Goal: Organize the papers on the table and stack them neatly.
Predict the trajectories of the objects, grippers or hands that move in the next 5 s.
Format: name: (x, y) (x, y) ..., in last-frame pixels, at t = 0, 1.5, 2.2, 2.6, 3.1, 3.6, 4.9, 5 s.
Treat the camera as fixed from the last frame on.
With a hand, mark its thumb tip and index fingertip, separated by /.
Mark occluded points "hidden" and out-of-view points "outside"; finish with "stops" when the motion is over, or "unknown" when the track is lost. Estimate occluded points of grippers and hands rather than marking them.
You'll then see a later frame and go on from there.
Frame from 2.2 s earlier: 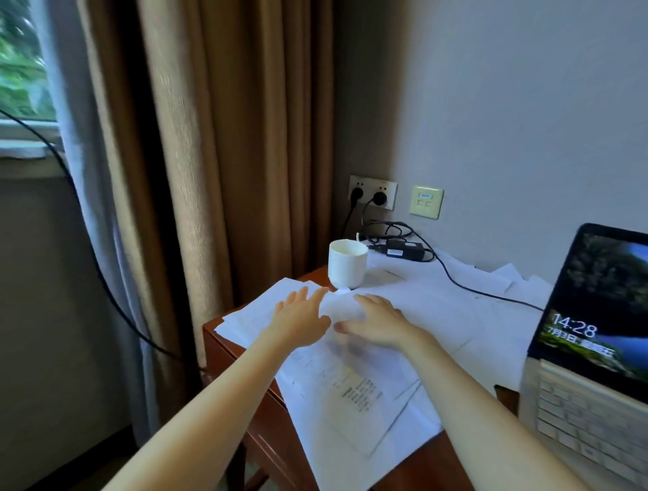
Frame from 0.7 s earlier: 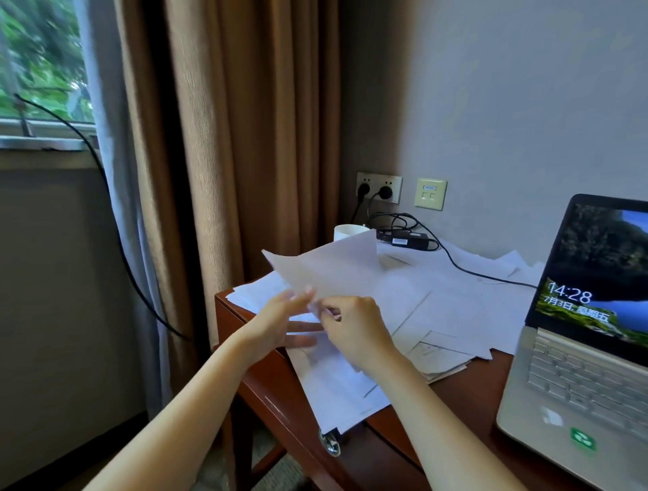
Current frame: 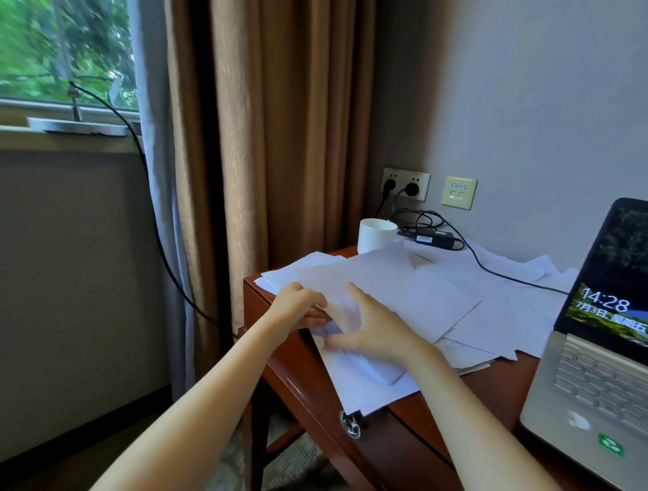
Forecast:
stack of white papers: (380, 304) (318, 315) (297, 300) (341, 221) (385, 215) (382, 208) (389, 207) (382, 236)
left hand: (324, 306)/(324, 297) (277, 296)/(278, 293) (261, 286)/(259, 261) (296, 221)/(295, 205) (347, 176)/(339, 168) (350, 147)/(337, 137) (303, 202)/(303, 193) (305, 209)/(302, 202)
right hand: (322, 335)/(343, 280) (366, 294)/(341, 272) (360, 285)/(347, 271) (400, 248)/(395, 243) (438, 195)/(448, 192) (462, 181)/(451, 181) (462, 225)/(464, 214) (460, 225)/(469, 218)

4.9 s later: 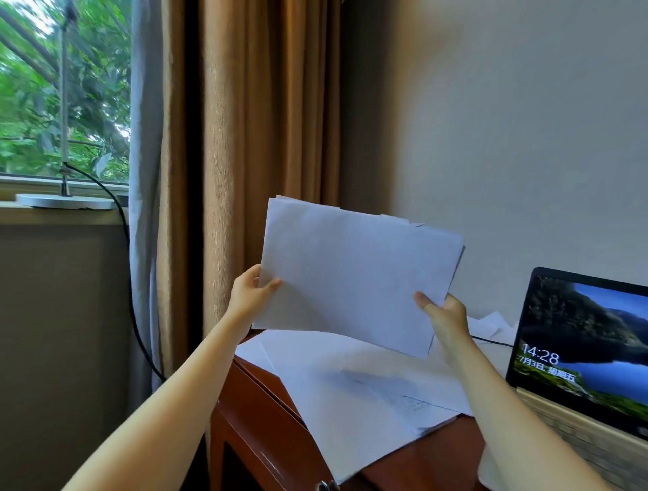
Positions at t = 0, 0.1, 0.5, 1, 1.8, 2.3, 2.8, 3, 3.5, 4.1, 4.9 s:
stack of white papers: (354, 278) (349, 304) (346, 319) (357, 299) (249, 353) (218, 355) (254, 381) (242, 396) (267, 395) (217, 384) (169, 389)
blank white paper sheet: (344, 405) (344, 405) (344, 405) (344, 405) (353, 404) (338, 391) (274, 345) (269, 382) (266, 385) (207, 384) (154, 388)
white paper sheet with printed lines: (278, 349) (278, 349) (278, 349) (278, 349) (278, 349) (278, 349) (278, 349) (278, 349) (278, 349) (278, 349) (231, 375)
left hand: (279, 276)/(280, 267) (282, 282)/(279, 275) (284, 289)/(275, 283) (290, 305)/(248, 305) (207, 358)/(210, 348) (173, 366)/(173, 359) (227, 370)/(229, 362) (227, 364)/(239, 361) (229, 379)/(235, 380) (152, 404)/(169, 380) (96, 420)/(108, 405)
right hand: (415, 293)/(417, 283) (414, 293)/(421, 287) (408, 309)/(412, 299) (404, 327)/(404, 326) (290, 459)/(304, 381) (352, 369)/(352, 372) (295, 341)/(292, 334) (265, 366)/(264, 377) (214, 386)/(232, 390) (299, 356)/(290, 336) (247, 366)/(268, 361)

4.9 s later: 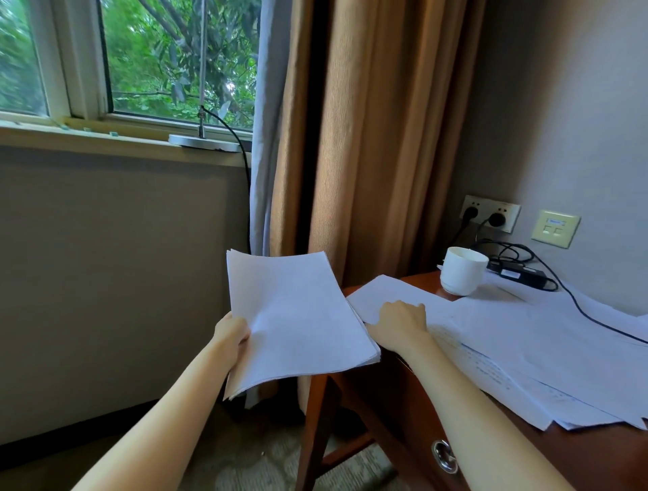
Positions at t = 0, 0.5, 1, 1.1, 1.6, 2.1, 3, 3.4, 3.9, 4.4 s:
stack of white papers: (292, 319) (312, 308) (385, 346) (376, 353) (387, 351) (354, 243) (509, 269) (529, 287) (540, 291) (528, 296)
blank white paper sheet: (292, 316) (312, 305) (377, 339) (367, 345) hidden hidden hidden hidden hidden hidden
white paper sheet with printed lines: (420, 319) (444, 309) (490, 325) (464, 341) (410, 331) (378, 215) (540, 266) (591, 286) (611, 292) (589, 301)
left hand: (237, 331)/(247, 322) (260, 324)/(269, 312) (330, 328)/(338, 316) (342, 329)/(353, 316) (350, 336)/(358, 315) (309, 261)/(310, 230) (367, 277)/(371, 271) (383, 259)/(381, 252) (413, 248)/(399, 239) (411, 262)/(374, 244)
right hand: (364, 314)/(382, 313) (434, 292)/(438, 304) (432, 262)/(426, 265) (407, 269)/(398, 269) (363, 299)/(364, 303) (398, 304)/(397, 326) (566, 292)/(572, 291) (583, 293)/(593, 289) (574, 295)/(581, 286) (564, 309)/(566, 299)

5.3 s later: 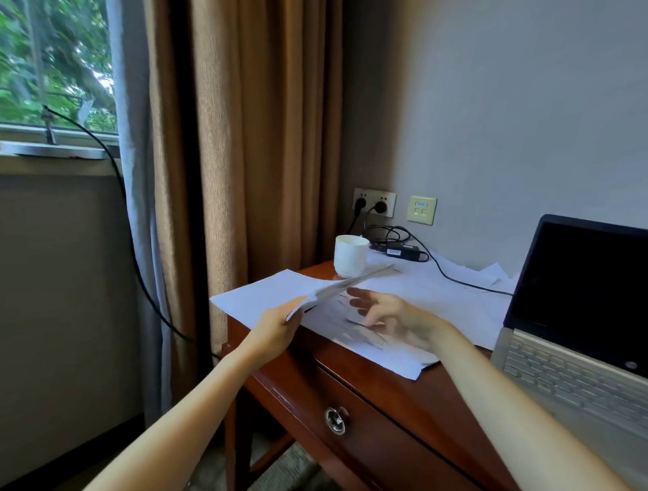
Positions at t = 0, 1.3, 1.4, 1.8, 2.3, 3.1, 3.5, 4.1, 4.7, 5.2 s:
stack of white papers: (278, 299) (329, 310) (323, 335) stops
bunch of handwritten papers: (370, 332) (396, 262) (389, 265) (387, 305) (385, 312) (378, 303) (369, 304) (324, 277) (341, 227) (364, 236)
left hand: (300, 305)/(309, 293) (329, 353)/(360, 330) (354, 348)/(367, 316) (361, 315)/(369, 314) (355, 322)/(350, 297) (354, 305)/(365, 314) (343, 269)/(357, 282) (272, 258)/(290, 248) (270, 269)/(270, 249) (328, 249)/(308, 233)
right hand: (356, 329)/(341, 302) (433, 283)/(422, 258) (423, 291)/(403, 256) (361, 321)/(355, 318) (420, 321)/(404, 300) (377, 341)/(366, 299) (340, 325)/(342, 297) (377, 301)/(370, 327) (374, 272)/(377, 262) (401, 253)/(405, 243)

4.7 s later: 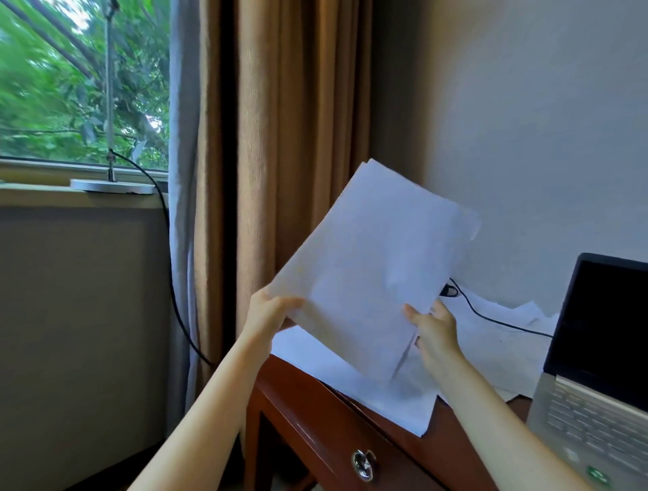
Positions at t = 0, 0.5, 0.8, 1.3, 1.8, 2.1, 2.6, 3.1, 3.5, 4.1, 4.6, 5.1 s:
bunch of handwritten papers: (373, 265) (391, 275) (392, 276) (371, 279) (366, 329) (369, 333) (391, 334) (389, 317) (362, 352) (356, 351) (378, 391) (378, 391)
paper sheet with printed table: hidden (463, 396) (463, 396) (463, 396) (463, 396) (463, 396) (452, 377) (446, 327) (471, 322) (460, 317) (432, 330) (368, 326)
left hand: (301, 302)/(301, 282) (357, 284)/(338, 267) (343, 275)/(346, 277) (337, 293)/(340, 297) (360, 342)/(376, 299) (388, 397)/(414, 355) (368, 351)/(387, 326) (364, 346)/(372, 316) (373, 387)/(408, 371) (371, 386)/(406, 376) (425, 380)/(399, 340) (333, 350)/(333, 334)
right hand: (402, 308)/(405, 298) (430, 289)/(434, 279) (426, 299)/(430, 284) (431, 319)/(432, 320) (437, 351)/(436, 348) (443, 360)/(443, 353) (436, 407)/(417, 347) (478, 358)/(472, 358) (506, 352)/(506, 353) (481, 335)/(488, 345) (423, 331)/(423, 327) (441, 346)/(443, 339)

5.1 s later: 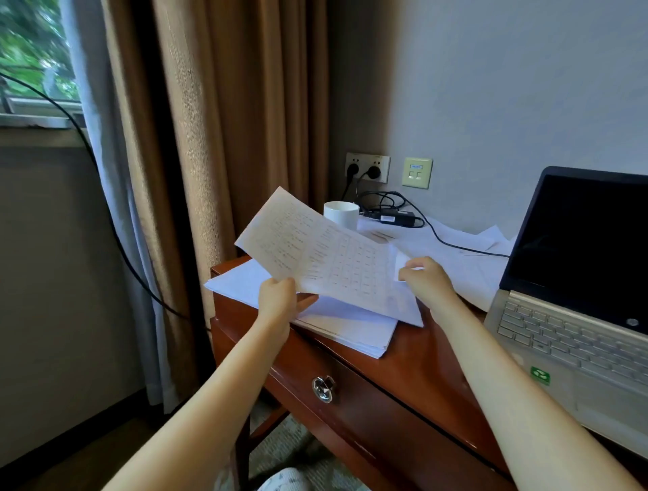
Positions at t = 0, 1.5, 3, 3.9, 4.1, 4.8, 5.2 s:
paper sheet with printed table: (326, 258) (329, 243) (306, 272) stops
white paper sheet with bent corner: (461, 268) (461, 268) (419, 253) (413, 242) (411, 219) (397, 256) (395, 263)
left hand: (289, 286)/(291, 270) (255, 247)/(219, 228) (405, 312)/(392, 270) (399, 306)/(383, 282) (400, 305)/(384, 280) (371, 241)/(364, 252) (359, 276)/(360, 269)
right hand: (401, 272)/(404, 265) (410, 268)/(407, 266) (442, 282)/(437, 256) (447, 260)/(437, 256) (462, 247)/(453, 254) (437, 328)/(425, 311) (430, 266)/(414, 251)

